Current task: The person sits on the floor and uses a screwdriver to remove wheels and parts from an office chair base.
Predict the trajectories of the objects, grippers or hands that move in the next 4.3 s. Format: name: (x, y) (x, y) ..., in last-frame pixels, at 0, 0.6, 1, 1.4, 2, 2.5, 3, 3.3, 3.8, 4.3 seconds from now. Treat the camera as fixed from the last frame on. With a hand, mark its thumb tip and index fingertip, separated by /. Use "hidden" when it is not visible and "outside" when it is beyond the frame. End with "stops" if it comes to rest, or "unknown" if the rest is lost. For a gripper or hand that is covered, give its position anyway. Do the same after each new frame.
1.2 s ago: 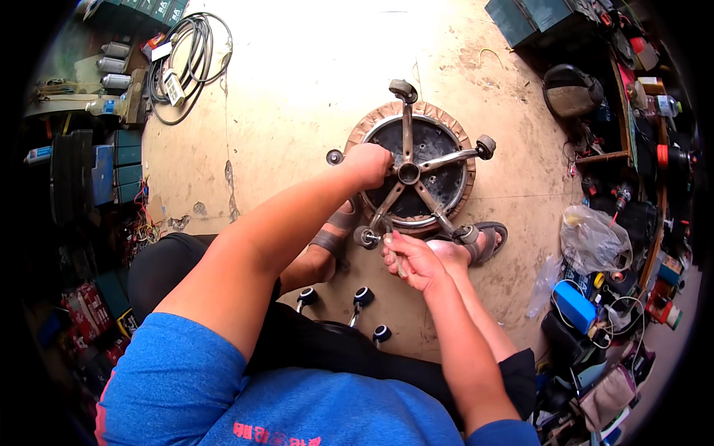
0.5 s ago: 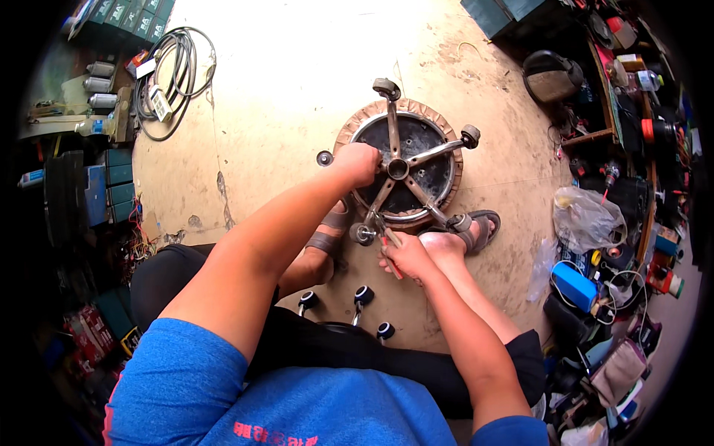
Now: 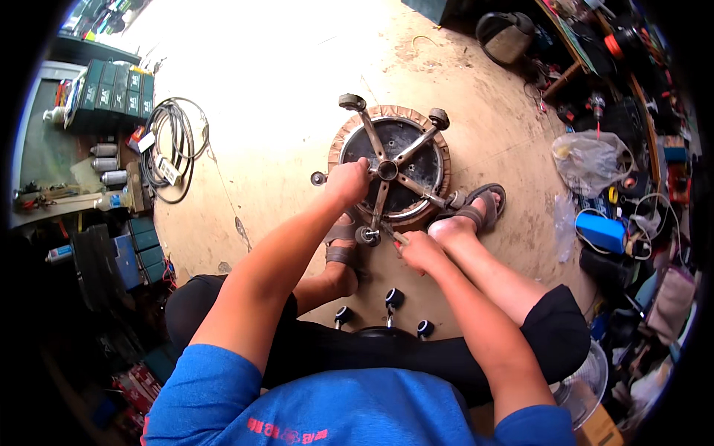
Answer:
left hand: (371, 179)/(363, 174) (373, 222)/(363, 217) (374, 219)/(365, 215) (371, 211)/(363, 211) (370, 218)/(361, 217) (374, 217)/(365, 216) (374, 211)/(364, 214) (373, 213)/(361, 215) (363, 209)/(353, 212) (365, 208)/(356, 207)
right hand: (405, 251)/(404, 248) (389, 244)/(385, 242) (388, 236)/(385, 244) (389, 232)/(383, 242) (390, 244)/(387, 249) (387, 239)/(389, 248) (392, 228)/(386, 237) (388, 236)/(382, 248) (383, 245)/(380, 258) (388, 242)/(380, 252)

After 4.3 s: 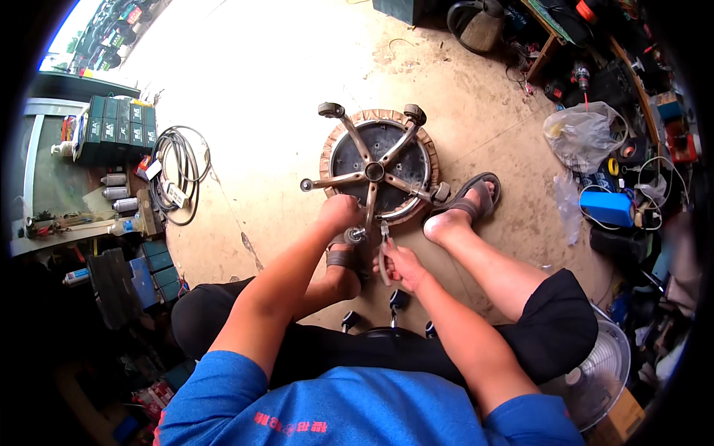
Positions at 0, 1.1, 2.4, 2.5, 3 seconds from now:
worn gray caster wheel: (355, 235) (382, 243) stops
left hand: (359, 212)/(350, 212) (362, 208)/(357, 212) (373, 205)/(369, 213) (373, 206)/(370, 214) (365, 218)/(364, 224)
right hand: (383, 242)/(378, 253) (385, 231)/(384, 237) stops

